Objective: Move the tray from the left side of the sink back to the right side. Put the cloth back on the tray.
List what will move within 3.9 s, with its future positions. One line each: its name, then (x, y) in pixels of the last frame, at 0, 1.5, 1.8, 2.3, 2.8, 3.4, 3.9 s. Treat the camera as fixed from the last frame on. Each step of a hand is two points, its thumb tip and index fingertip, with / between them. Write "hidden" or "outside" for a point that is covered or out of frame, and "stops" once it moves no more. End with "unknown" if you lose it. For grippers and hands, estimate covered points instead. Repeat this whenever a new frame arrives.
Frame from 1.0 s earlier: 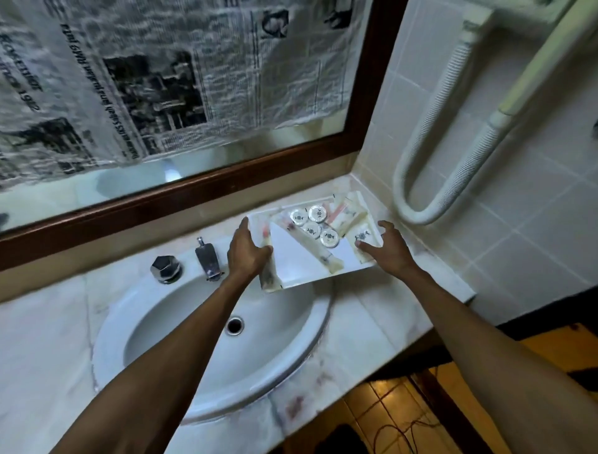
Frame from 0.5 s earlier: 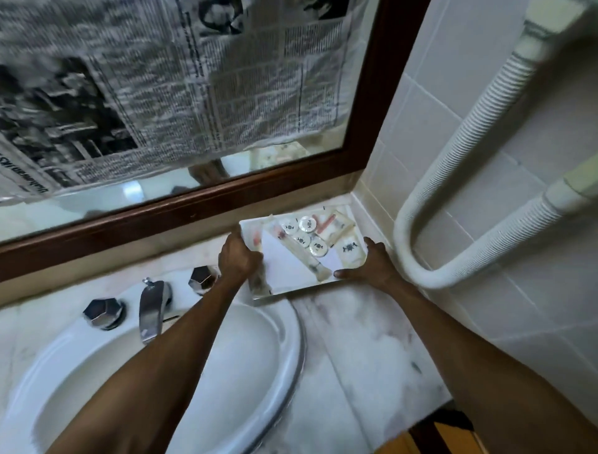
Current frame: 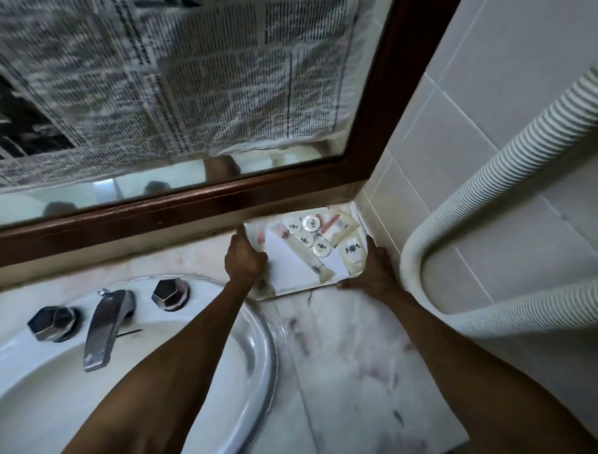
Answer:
white tray with toiletries: (306, 251) (319, 235) (319, 235) hidden hidden hidden hidden
left hand: (264, 253)/(243, 228) outside outside outside outside outside outside
right hand: (333, 290)/(367, 237) (45, 312)/(60, 286) outside outside outside outside outside

